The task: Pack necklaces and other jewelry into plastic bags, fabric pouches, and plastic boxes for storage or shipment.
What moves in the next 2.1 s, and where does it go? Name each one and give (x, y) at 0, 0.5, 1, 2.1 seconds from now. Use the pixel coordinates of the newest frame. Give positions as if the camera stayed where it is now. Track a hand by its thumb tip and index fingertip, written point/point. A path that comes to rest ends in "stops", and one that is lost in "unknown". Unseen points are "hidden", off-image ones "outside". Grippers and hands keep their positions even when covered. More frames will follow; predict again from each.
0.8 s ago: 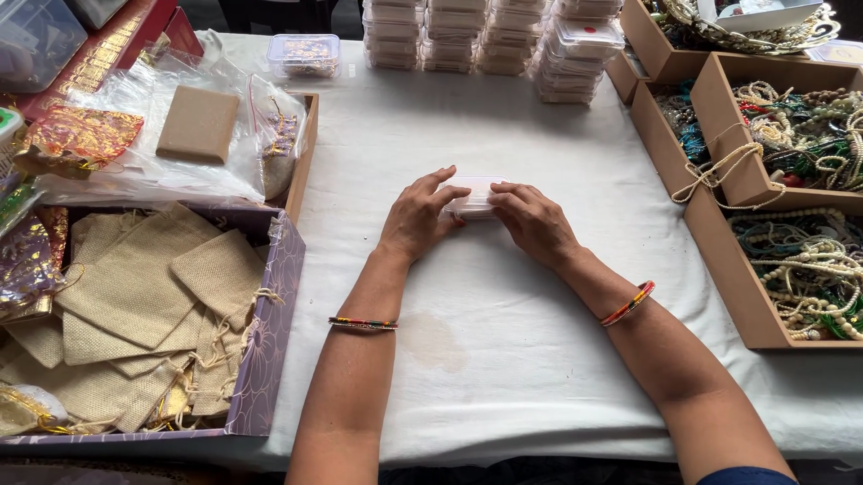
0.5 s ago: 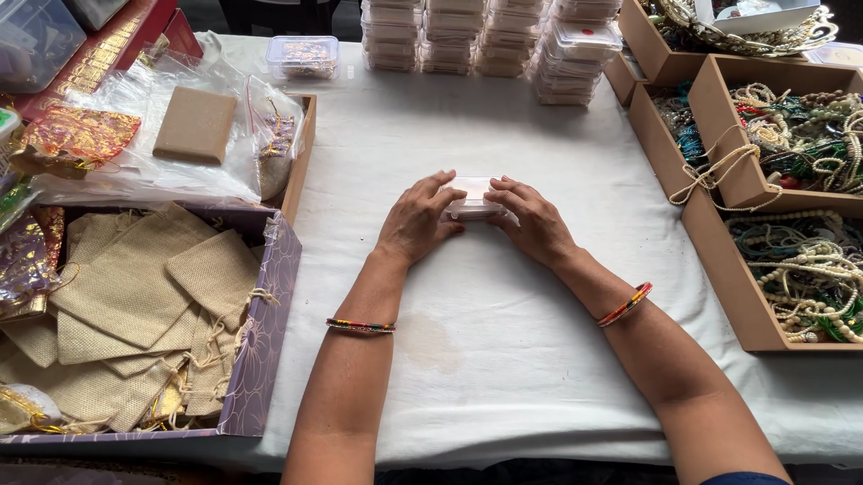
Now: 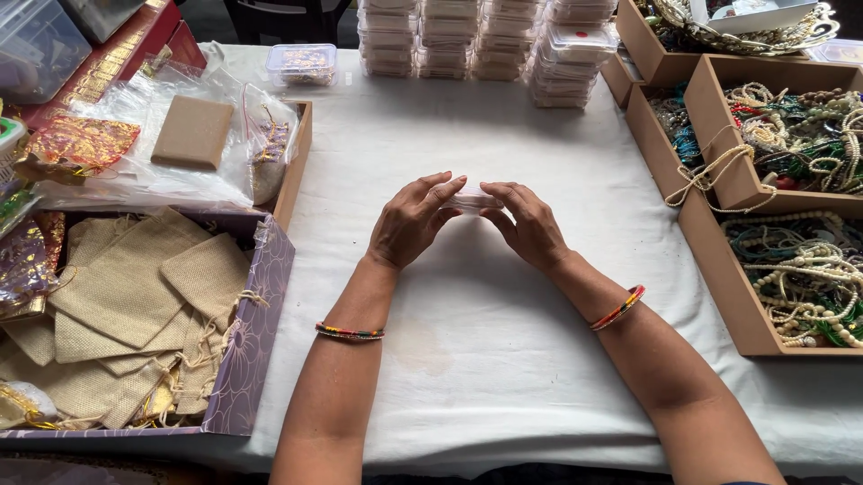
small clear plastic box: (471, 201) (464, 196) (501, 179) (499, 100)
left hand: (460, 212)/(466, 176) (460, 206)/(457, 194) (474, 228)/(451, 189) (468, 212)/(452, 197)
right hand: (482, 213)/(482, 186) (483, 211)/(476, 183) (501, 208)/(510, 177) (479, 119)/(501, 103)

